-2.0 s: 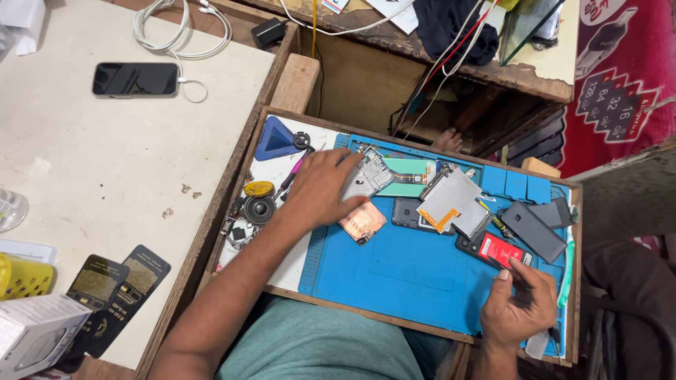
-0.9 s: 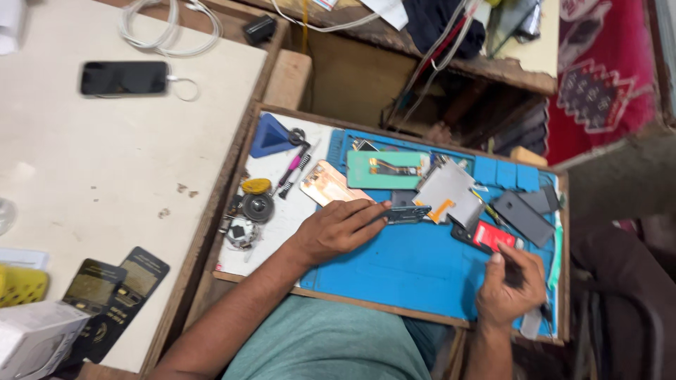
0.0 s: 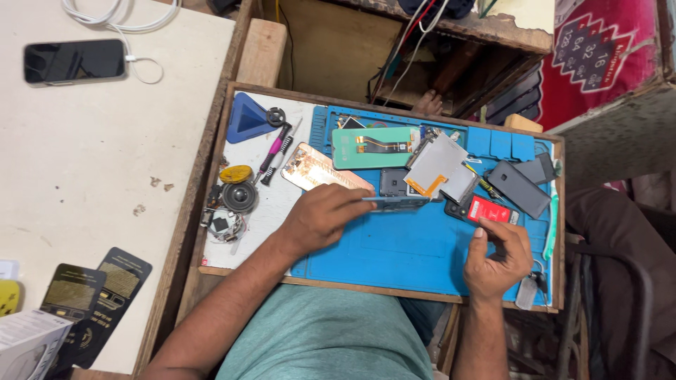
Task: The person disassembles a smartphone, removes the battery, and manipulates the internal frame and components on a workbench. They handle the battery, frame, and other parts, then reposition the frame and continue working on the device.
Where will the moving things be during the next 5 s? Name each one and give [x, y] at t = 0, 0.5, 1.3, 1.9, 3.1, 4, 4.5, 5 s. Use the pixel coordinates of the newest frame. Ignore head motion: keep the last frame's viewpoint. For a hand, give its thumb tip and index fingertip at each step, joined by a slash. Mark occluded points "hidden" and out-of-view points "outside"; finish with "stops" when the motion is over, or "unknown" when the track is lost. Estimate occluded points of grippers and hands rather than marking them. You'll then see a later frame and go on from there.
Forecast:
grey smartphone mid-frame: [389, 203] [383, 202] [398, 239] [391, 238] [388, 243] [388, 239] [384, 248] [385, 249]
left hand: [350, 212]/[368, 204] [351, 197]/[361, 177] [385, 234]/[390, 217] [380, 234]/[386, 216] [370, 250]/[388, 222] [382, 245]/[394, 216] [381, 241]/[396, 214] [382, 247]/[394, 212]
right hand: [481, 227]/[483, 220] [439, 227]/[447, 213] [428, 235]/[432, 212] [418, 231]/[424, 206] [418, 220]/[421, 195] [415, 221]/[419, 199] [412, 227]/[413, 204] [413, 230]/[414, 206]

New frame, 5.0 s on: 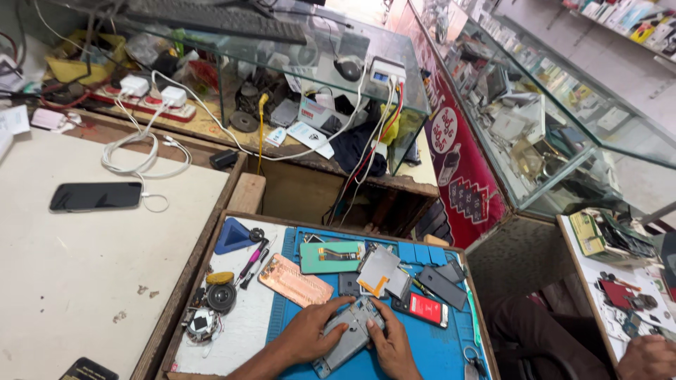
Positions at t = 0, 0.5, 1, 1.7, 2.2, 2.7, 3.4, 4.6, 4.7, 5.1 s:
grey smartphone mid-frame: [348, 336] [351, 332] [353, 328] [351, 326] [353, 320] [350, 321] [352, 312] [357, 327] stops
left hand: [345, 327]/[352, 298] [347, 324]/[353, 299] [346, 321]/[352, 299] [343, 316]/[347, 298] [340, 309]/[342, 298] [341, 309]/[339, 301] [344, 315]/[343, 304] [344, 319]/[352, 304] stops
right hand: [368, 319]/[367, 300] [368, 318]/[368, 300] [368, 322]/[370, 300] [370, 320]/[374, 296] [372, 318]/[380, 291] [372, 319]/[380, 291] [369, 318]/[369, 304] [377, 315]/[383, 294] stops

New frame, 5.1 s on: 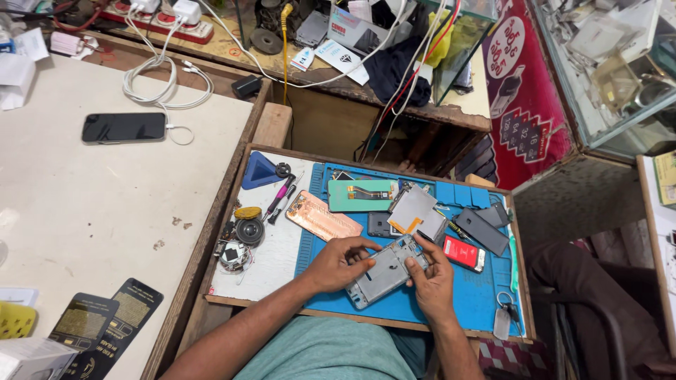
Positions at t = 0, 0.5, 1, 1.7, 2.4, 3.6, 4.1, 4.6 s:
grey smartphone mid-frame: [384, 271] [383, 272] [378, 267] [376, 270] [375, 261] [378, 259] [380, 252] [368, 245]
left hand: [372, 264]/[379, 250] [370, 262]/[375, 245] [368, 256]/[372, 244] [371, 257]/[378, 236] [370, 251]/[368, 246] [370, 248]/[369, 242] [368, 241]/[369, 231] [356, 235]/[356, 212]
right hand: [407, 258]/[413, 236] [407, 261]/[415, 239] [391, 278]/[408, 237] [389, 268]/[406, 231] [389, 270]/[406, 232] [392, 270]/[389, 268] [379, 268]/[386, 263] [365, 270]/[377, 243]

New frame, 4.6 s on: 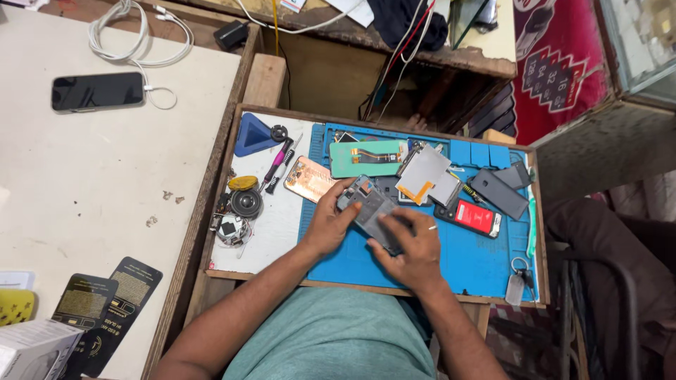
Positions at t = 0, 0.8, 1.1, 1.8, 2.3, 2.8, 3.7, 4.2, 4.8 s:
grey smartphone mid-frame: [374, 215] [381, 219] [384, 220] [381, 222] [375, 235] stops
left hand: [361, 204]/[361, 179] [367, 211]/[371, 192] [371, 214]/[375, 193] [373, 219]/[376, 195] [366, 233]/[374, 207] [370, 234]/[372, 208] [373, 227]/[379, 207] [375, 227]/[381, 206] [375, 221]/[379, 200]
right hand: [371, 243]/[384, 215] [373, 244]/[404, 205] [377, 245]/[404, 205] [372, 251]/[404, 205] [379, 272]/[397, 219] [379, 274]/[394, 216] [371, 273]/[388, 212] [373, 271]/[388, 212] [373, 264]/[390, 208]

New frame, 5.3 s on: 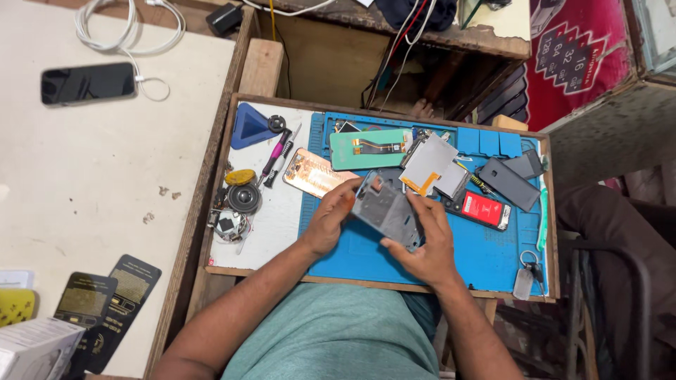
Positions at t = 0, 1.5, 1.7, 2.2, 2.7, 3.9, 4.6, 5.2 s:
left hand: [354, 196]/[374, 178] [381, 228]/[386, 198] [378, 224]/[382, 197] [370, 209]/[377, 190] stops
right hand: [385, 242]/[408, 194] [393, 229]/[401, 198] [390, 232]/[399, 199] [394, 243]/[417, 196] [388, 241]/[409, 199] [396, 226]/[428, 186] [405, 226]/[437, 191] [408, 222]/[433, 189]

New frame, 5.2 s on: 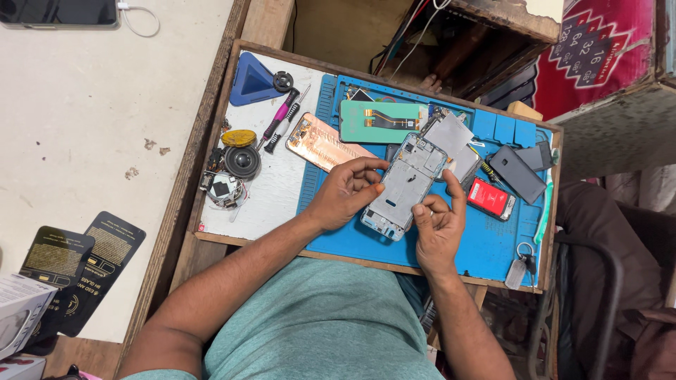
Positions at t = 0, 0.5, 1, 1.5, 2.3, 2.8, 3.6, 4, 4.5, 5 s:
grey smartphone mid-frame: [405, 186] [411, 186] [398, 180] [371, 144] [405, 182] [377, 189] [399, 215] [391, 211] stops
left hand: [381, 189]/[388, 167] [384, 191]/[391, 167] [375, 186]/[381, 163] [356, 163]/[348, 140] [385, 194]/[396, 179] [370, 194]/[369, 186] [391, 253]/[415, 233] [393, 251]/[414, 220] [369, 266]/[413, 229] [350, 252]/[414, 211]
right hand: [417, 205]/[447, 173] [419, 209]/[461, 179] [438, 202]/[473, 176] [449, 213]/[449, 195] [457, 223]/[454, 201] [460, 226]/[459, 199] [449, 216]/[447, 203] [444, 218]/[450, 204] [440, 220]/[444, 206] [442, 219]/[448, 212]

